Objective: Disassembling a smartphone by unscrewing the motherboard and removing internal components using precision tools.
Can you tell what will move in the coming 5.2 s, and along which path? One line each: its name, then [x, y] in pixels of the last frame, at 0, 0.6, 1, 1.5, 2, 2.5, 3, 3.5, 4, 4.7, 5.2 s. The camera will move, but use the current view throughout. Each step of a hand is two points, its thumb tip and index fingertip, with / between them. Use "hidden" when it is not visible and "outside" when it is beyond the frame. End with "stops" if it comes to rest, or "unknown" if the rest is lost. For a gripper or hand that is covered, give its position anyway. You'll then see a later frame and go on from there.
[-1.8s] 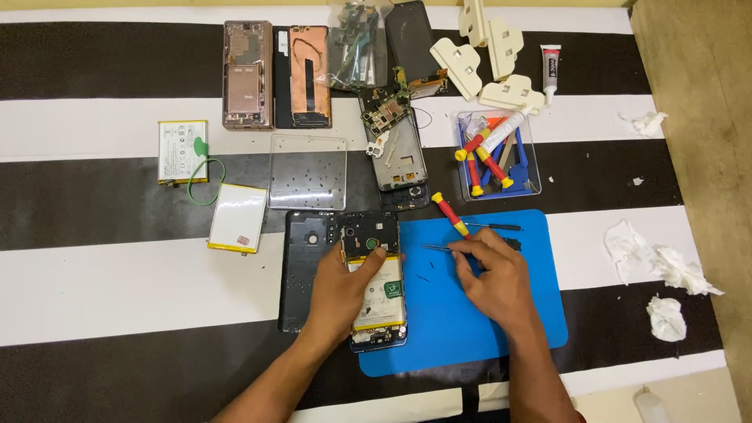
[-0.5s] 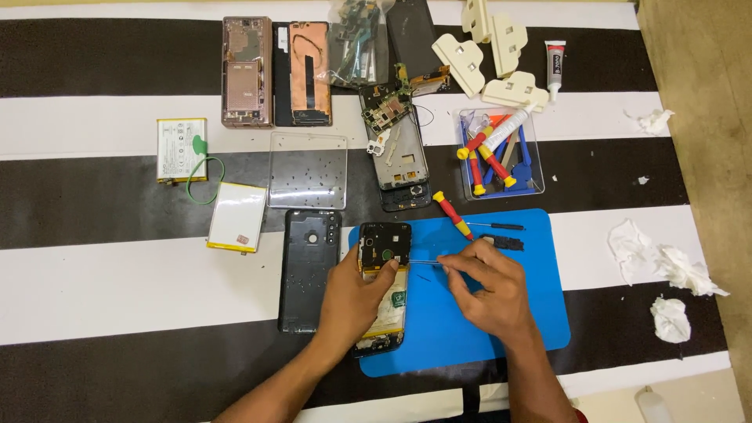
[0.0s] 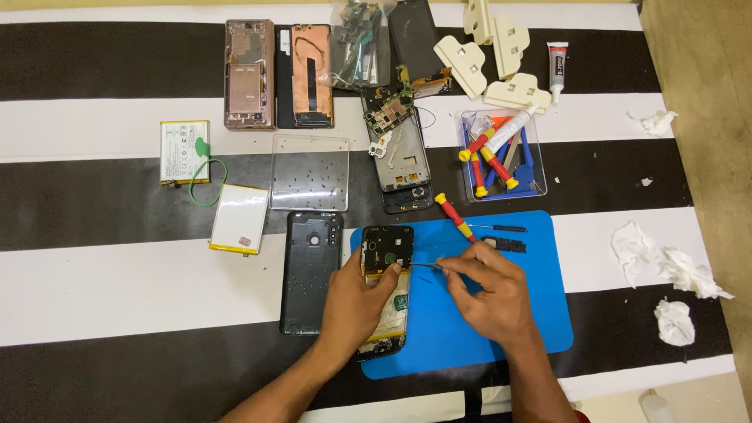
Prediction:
metal tweezers: [441, 267] [465, 243] [456, 250] [460, 249] [458, 267] [448, 273] [446, 272] [445, 269] [457, 255] [443, 264] [443, 264]
red and yellow precision screwdriver: [455, 217] [455, 217] [455, 217] [455, 217] [455, 217] [455, 217] [455, 217] [455, 217] [455, 217] [449, 211] [446, 242]
right hand: [450, 263]/[437, 266] [472, 246]/[463, 242] [466, 248]/[458, 246] [467, 249]/[458, 246] [458, 264]/[454, 263] [445, 271]/[441, 270] [445, 270]/[441, 267] [447, 266]/[443, 263] [461, 254]/[451, 247] [448, 218]/[447, 179] [439, 249]/[461, 227]

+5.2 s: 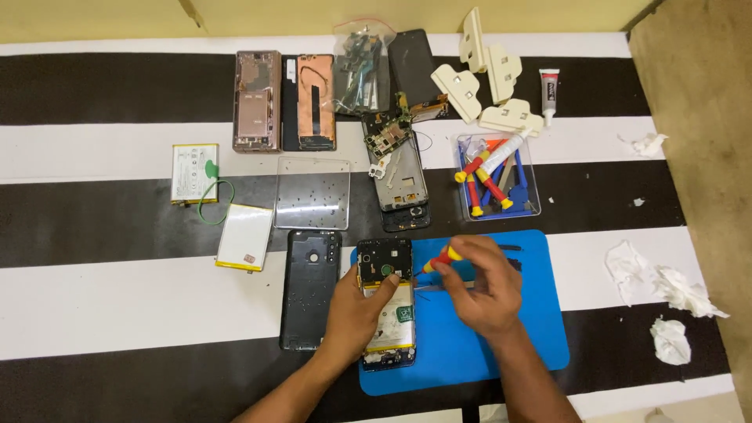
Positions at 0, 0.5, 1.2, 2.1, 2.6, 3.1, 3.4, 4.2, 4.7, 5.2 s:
red and yellow precision screwdriver: [442, 261] [471, 245] [454, 260] [433, 283] [439, 276] [436, 271] [442, 271] [438, 279] stops
right hand: [436, 267]/[456, 247] [477, 250]/[503, 230] [452, 266]/[481, 248] [431, 288]/[442, 281] [428, 290]/[458, 266] [438, 276]/[447, 262] [436, 288]/[456, 260] [436, 283]/[450, 272] [432, 284]/[451, 275] [429, 284]/[451, 281]

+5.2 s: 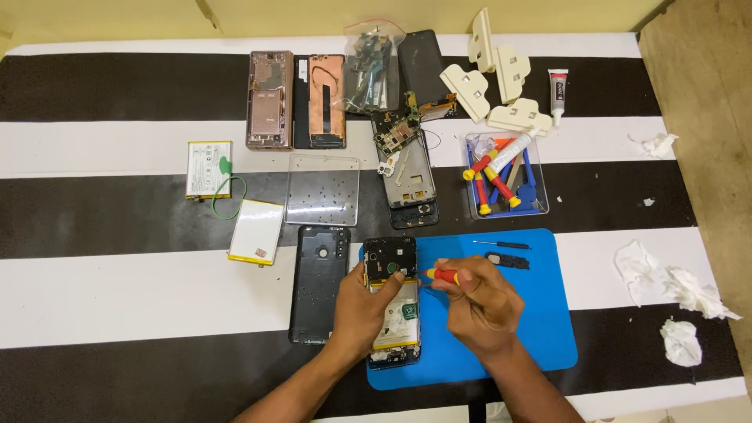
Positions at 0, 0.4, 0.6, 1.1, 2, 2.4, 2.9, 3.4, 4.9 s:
opened smartphone with exposed battery: [392, 301] [392, 301] [392, 300] [392, 299] [393, 301] [394, 297] [365, 280] [276, 240] [276, 244]
red and yellow precision screwdriver: [444, 275] [444, 275] [447, 273] [447, 272] [445, 280] [470, 260] [502, 245] [489, 256] [343, 254]
left hand: [402, 274]/[397, 270] [402, 274]/[397, 270] [401, 274]/[397, 270] [399, 273]/[396, 269] [404, 276]/[398, 274] [403, 273]/[397, 269] [384, 252]/[376, 253] [278, 211]/[270, 203] [282, 209]/[279, 204]
right hand: [437, 280]/[459, 277] [441, 278]/[461, 277] [443, 275]/[465, 271] [443, 275]/[466, 274] [438, 290]/[458, 279] [471, 268]/[469, 265] [507, 238]/[531, 221] [488, 254]/[523, 237] [344, 261]/[342, 228]

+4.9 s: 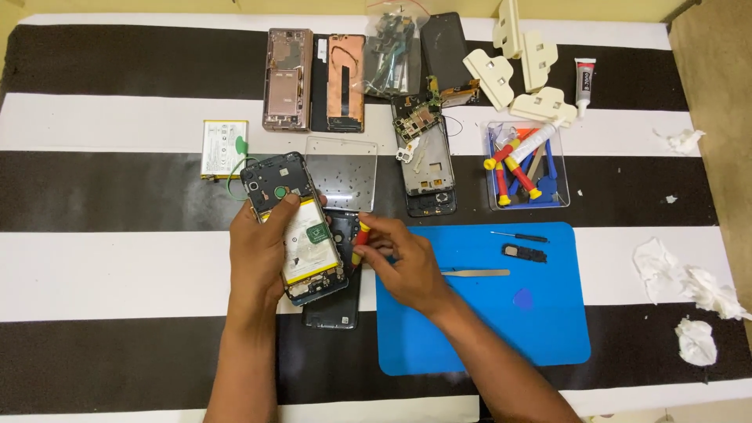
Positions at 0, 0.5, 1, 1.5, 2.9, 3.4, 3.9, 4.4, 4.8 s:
opened smartphone with exposed battery: [295, 228] [296, 228] [295, 228] [298, 229] [362, 262] [309, 235] [316, 239] stops
red and yellow precision screwdriver: [361, 241] [368, 241] [374, 236] [372, 238] [464, 217] [406, 234] stops
left hand: [302, 192]/[298, 187] [305, 193]/[300, 189] [305, 193]/[299, 189] [307, 192]/[301, 189] [390, 242]/[378, 238] [319, 200]/[312, 197] [331, 205]/[324, 199] stops
right hand: [362, 247]/[361, 214] [369, 245]/[369, 211] [375, 242]/[377, 207] [372, 244]/[374, 209] [467, 226]/[492, 189] [407, 239]/[422, 208] stops

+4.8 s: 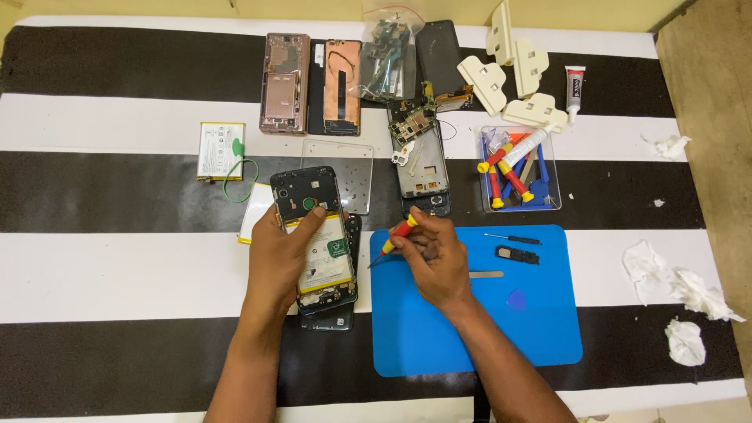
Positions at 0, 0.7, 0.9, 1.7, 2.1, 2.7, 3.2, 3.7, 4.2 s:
opened smartphone with exposed battery: [314, 240] [333, 248] [366, 268] [413, 309] stops
red and yellow precision screwdriver: [398, 234] [423, 229] [463, 226] [480, 227] stops
left hand: [325, 207]/[318, 201] [350, 219]/[344, 219] [391, 248]/[378, 248] [437, 297]/[429, 288] stops
right hand: [401, 240]/[414, 210] [425, 237]/[446, 205] [464, 232]/[496, 200] [481, 232]/[521, 206] [480, 231]/[519, 205] [478, 231]/[515, 206] stops

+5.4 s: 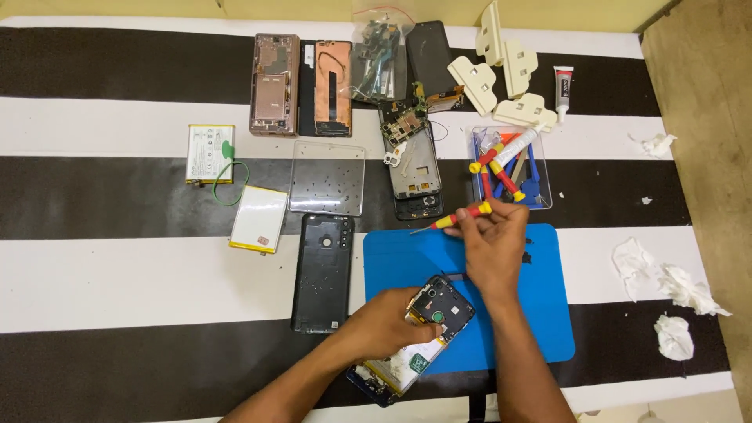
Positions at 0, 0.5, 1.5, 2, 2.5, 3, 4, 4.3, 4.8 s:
left hand: [442, 330]/[439, 316] [443, 327]/[440, 308] [442, 327]/[439, 314] [441, 326]/[440, 312] [443, 325]/[440, 309] [440, 325]/[437, 311] [434, 314]/[431, 304] stops

